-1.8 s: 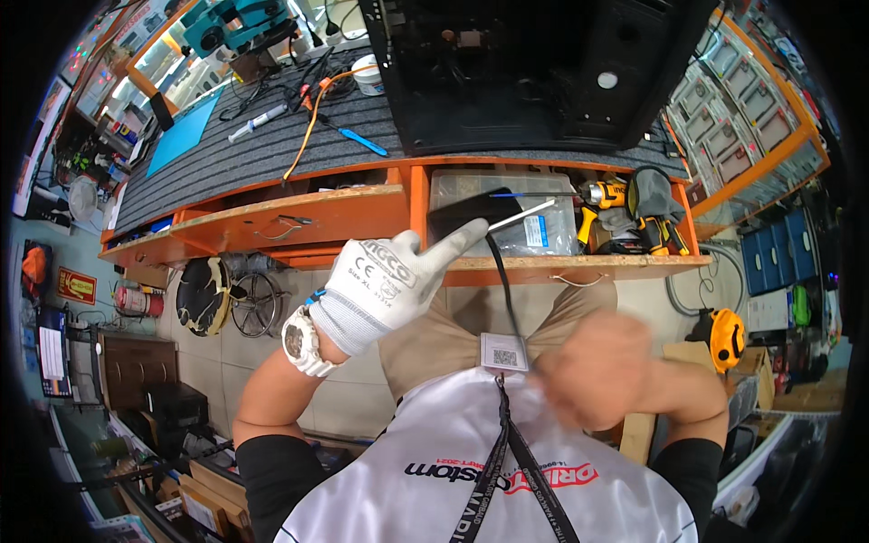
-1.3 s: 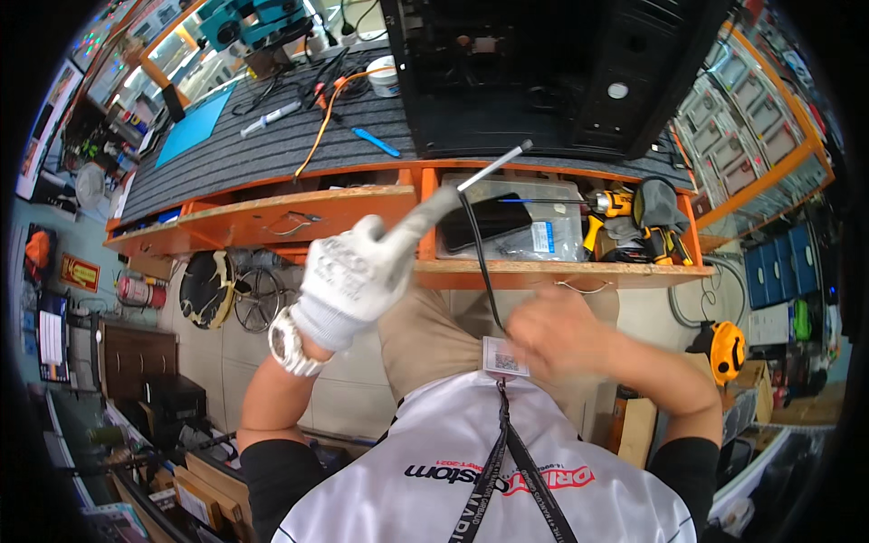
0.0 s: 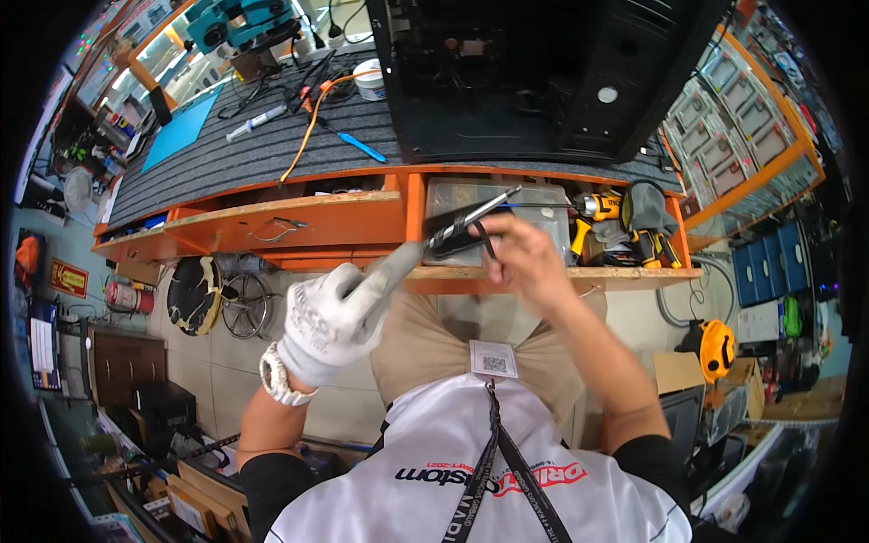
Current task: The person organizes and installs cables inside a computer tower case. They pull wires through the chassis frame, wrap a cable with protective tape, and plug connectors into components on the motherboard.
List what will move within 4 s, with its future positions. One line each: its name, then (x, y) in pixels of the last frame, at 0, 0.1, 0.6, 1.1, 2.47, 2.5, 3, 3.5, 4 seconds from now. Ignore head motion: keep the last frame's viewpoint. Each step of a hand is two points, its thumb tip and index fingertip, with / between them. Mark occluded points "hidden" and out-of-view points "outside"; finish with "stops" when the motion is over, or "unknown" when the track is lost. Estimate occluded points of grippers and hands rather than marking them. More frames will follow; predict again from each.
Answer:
long blue-handled screwdriver: (428, 244) (424, 237) (433, 239) (448, 278) (460, 277) (459, 277) (466, 292) (442, 306) (456, 301)
flat black SATA cable: (478, 228) (472, 228) (486, 238) (501, 259) (491, 256) (488, 255) (503, 276) (481, 296) (497, 288)
left hand: (368, 297)/(408, 252) (367, 290)/(401, 239) (391, 285)/(423, 244) (389, 311)/(436, 281) (409, 319)/(436, 286) (408, 318)/(434, 285) (433, 321)/(452, 287) (394, 329)/(430, 303) (402, 320)/(443, 292)
right hand: (491, 243)/(475, 223) (489, 261)/(476, 249) (513, 307)/(508, 272) (527, 263)/(522, 274) (546, 268)/(542, 256) (542, 273)/(538, 262) (534, 342)/(538, 328) (515, 293)/(512, 292) (527, 244)/(540, 236)

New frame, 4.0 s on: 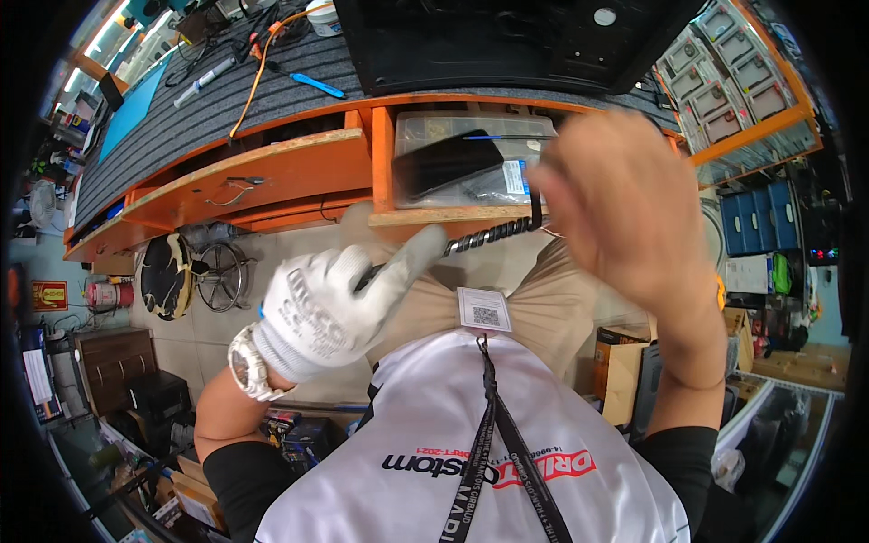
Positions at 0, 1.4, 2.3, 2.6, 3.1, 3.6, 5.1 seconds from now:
long blue-handled screwdriver: (441, 250) (433, 216) (447, 278) (419, 243) (444, 269) (454, 265) (638, 175)
flat black SATA cable: (496, 233) (459, 199) (486, 271) (457, 225) (477, 263) (497, 261) (701, 134)
left hand: (375, 278)/(424, 241) (396, 266)/(430, 212) (382, 301)/(428, 274) (368, 286)/(390, 259) (381, 294)/(431, 268) (413, 272)/(444, 257) (638, 167)/(630, 159)
right hand: (536, 175)/(553, 165) (493, 200)/(490, 225) (491, 211)/(501, 231) (504, 224)/(488, 241) (515, 249)/(548, 246) (529, 223)/(549, 292) (704, 145)/(719, 134)

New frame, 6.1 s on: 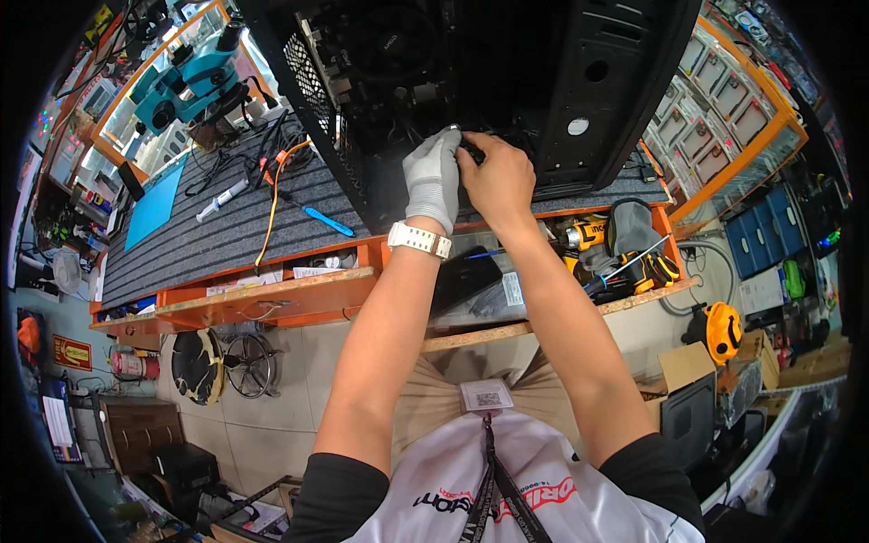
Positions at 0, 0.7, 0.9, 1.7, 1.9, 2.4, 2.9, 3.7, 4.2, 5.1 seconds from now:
flat black SATA cable: (468, 145) (464, 121) (464, 118) (467, 117) (469, 117) (468, 116) (468, 118) (466, 115) (466, 113) (451, 161)
left hand: (453, 132)/(458, 130) (423, 130)/(435, 119) (418, 131)/(429, 118) (420, 130)/(426, 120) (418, 132)/(426, 120) (416, 131)/(427, 120) (415, 131)/(427, 123) (404, 135)/(424, 122) (403, 135)/(426, 120) (434, 147)/(449, 139)
right hand: (465, 151)/(469, 134) (463, 119)/(467, 118) (457, 115)/(461, 116) (459, 112)/(463, 116) (459, 115)/(464, 118) (460, 115)/(465, 117) (459, 113)/(459, 117) (463, 120)/(464, 122) (462, 113)/(463, 116) (466, 150)/(464, 131)

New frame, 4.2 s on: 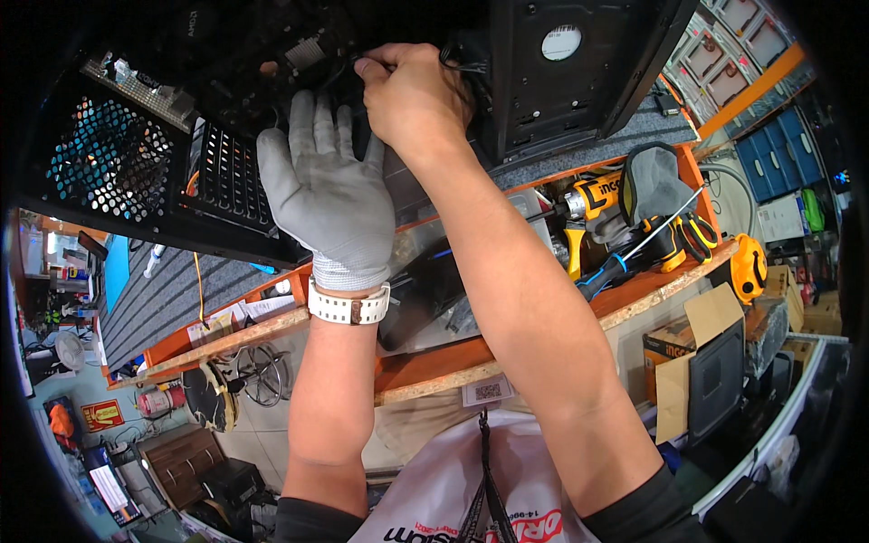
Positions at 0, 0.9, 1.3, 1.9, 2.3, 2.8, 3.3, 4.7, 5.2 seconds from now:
flat black SATA cable: (376, 61) (326, 164) (326, 224) (375, 264) (367, 227) (364, 215) (305, 224) (353, 153) (382, 101)
left hand: (257, 141)/(315, 93) (304, 144)/(331, 118) (361, 263)/(274, 198) (344, 202)/(371, 175) (328, 133)/(360, 125) (308, 106)/(333, 106) (166, 220)/(188, 181) (329, 134)/(347, 142) (345, 83)/(371, 67)
right hand: (367, 63)/(376, 66) (336, 141)/(314, 111) (383, 211)/(303, 203) (398, 214)/(390, 181) (372, 139)/(373, 102) (432, 218)/(431, 181) (421, 335)/(430, 293) (358, 181)/(359, 135) (366, 110)/(378, 87)

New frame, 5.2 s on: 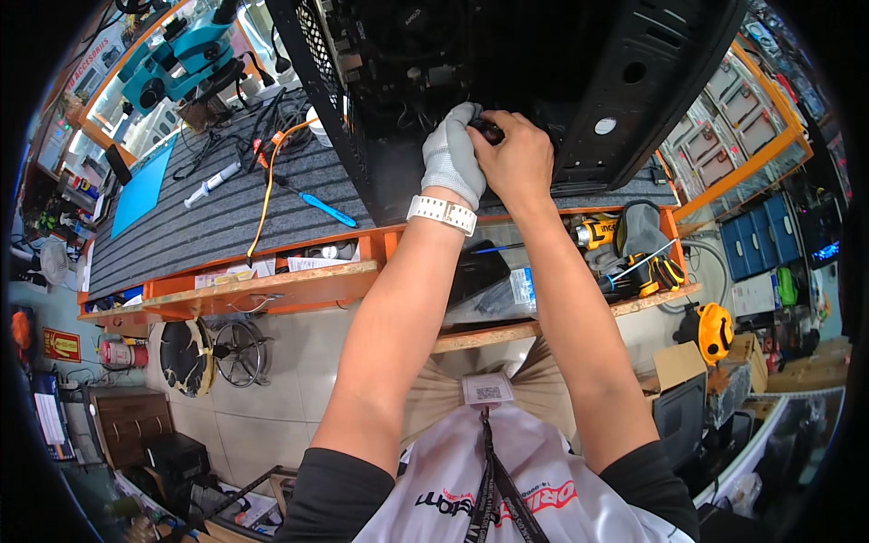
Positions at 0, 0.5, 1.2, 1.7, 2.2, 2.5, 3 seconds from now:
flat black SATA cable: (485, 129) (467, 121) (461, 124) (466, 116) (468, 108) (466, 110) (458, 127)
left hand: (464, 108)/(479, 104) (447, 105)/(463, 95) (442, 114)/(459, 97) (438, 117)/(455, 104) (447, 117)/(456, 105) (442, 113)/(452, 100) (436, 113)/(460, 95)
right hand: (477, 131)/(486, 119) (476, 109)/(487, 101) (469, 97)/(482, 90) (480, 103)/(476, 90) (478, 100)/(474, 87) (468, 102)/(484, 83) (465, 98)/(484, 90)

